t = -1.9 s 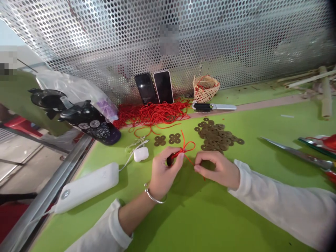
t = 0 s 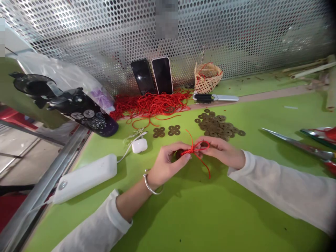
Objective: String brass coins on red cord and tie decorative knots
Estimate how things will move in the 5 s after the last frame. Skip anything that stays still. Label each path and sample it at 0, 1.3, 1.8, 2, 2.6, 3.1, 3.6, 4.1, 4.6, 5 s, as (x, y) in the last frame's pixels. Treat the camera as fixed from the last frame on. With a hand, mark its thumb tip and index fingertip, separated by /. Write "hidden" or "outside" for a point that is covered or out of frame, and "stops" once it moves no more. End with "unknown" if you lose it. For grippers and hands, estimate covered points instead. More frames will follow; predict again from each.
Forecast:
brass coin charm on knotted red cord: (190, 150) (189, 145) (191, 146) (190, 148) (194, 153) (196, 153) (193, 149) (190, 153) stops
left hand: (194, 156)/(196, 152) (187, 149)/(188, 144) (188, 151)/(192, 146) (190, 153)/(195, 148) (188, 149)/(196, 151) (195, 154)/(195, 161) (193, 152)/(195, 148) (193, 155)/(195, 153) (191, 157)/(194, 155) (192, 158)/(195, 156)
right hand: (198, 150)/(196, 153) (200, 145)/(199, 149) (198, 149)/(196, 148) (197, 152)/(197, 147) (202, 155)/(199, 153) (202, 157)/(195, 147) (192, 165)/(193, 169) (194, 162)/(197, 168) (200, 152)/(197, 150) (198, 155)/(194, 153)

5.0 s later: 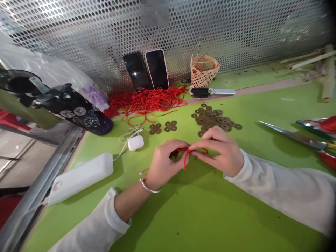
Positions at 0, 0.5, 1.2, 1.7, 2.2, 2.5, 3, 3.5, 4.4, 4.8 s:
brass coin charm on knotted red cord: (185, 150) (188, 152) (192, 153) (187, 149) (180, 143) (176, 140) (176, 144) (183, 146) (185, 146) (182, 170)
left hand: (188, 154)/(191, 151) (192, 156)/(195, 153) (194, 157)/(196, 154) (191, 154)/(192, 149) (185, 145)/(185, 142) (181, 141)/(182, 139) (183, 144)/(184, 143) (187, 147)/(189, 148) (183, 153)/(188, 146) (182, 168)/(186, 164)
right hand: (194, 151)/(190, 149) (198, 150)/(198, 151) (199, 142)/(198, 145) (194, 140)/(192, 142) (189, 150)/(190, 152) (193, 154)/(202, 158) (192, 152)/(194, 157) (191, 149)/(190, 146) (194, 150)/(192, 147) (200, 170)/(192, 167)

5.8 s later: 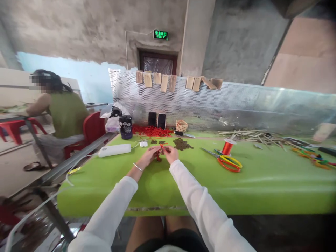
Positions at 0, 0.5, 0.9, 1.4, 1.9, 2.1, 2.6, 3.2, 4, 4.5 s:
right hand: (161, 147)/(161, 147) (164, 147)/(164, 150) (169, 144)/(169, 147) (165, 150)/(163, 150) (164, 150)/(164, 150) (164, 148)/(166, 151) (163, 149)/(164, 150) (164, 149)/(165, 149) (170, 145)/(170, 145) (163, 151)/(163, 152)

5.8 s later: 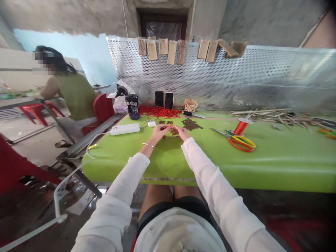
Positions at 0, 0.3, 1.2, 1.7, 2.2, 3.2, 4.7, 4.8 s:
right hand: (173, 126)/(171, 129) (170, 130)/(170, 131) (172, 128)/(171, 128) (173, 126)/(172, 127) (174, 126)/(173, 127) (174, 126)/(172, 127) (168, 130)/(168, 132) (168, 130)/(169, 131)

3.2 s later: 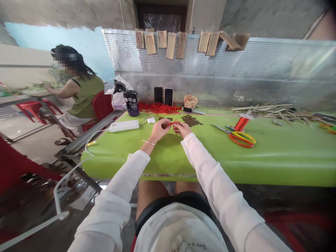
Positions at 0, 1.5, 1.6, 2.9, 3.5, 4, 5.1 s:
left hand: (171, 126)/(171, 123) (167, 119)/(165, 121) (168, 119)/(166, 122) (173, 125)/(172, 128) (173, 128)/(173, 128) (174, 128)/(173, 130) (173, 125)/(172, 125)
right hand: (173, 122)/(172, 124) (167, 127)/(168, 128) (167, 126)/(168, 128) (173, 122)/(172, 125) (174, 122)/(174, 124) (175, 120)/(175, 123) (176, 120)/(174, 121)

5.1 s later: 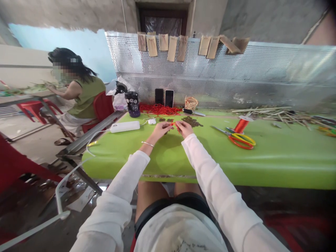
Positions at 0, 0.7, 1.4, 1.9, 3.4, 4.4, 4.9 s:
right hand: (176, 121)/(175, 122) (174, 123)/(173, 124) (174, 123)/(172, 123) (174, 123)/(173, 123) (171, 125)/(173, 128) (201, 127)/(200, 125) unknown

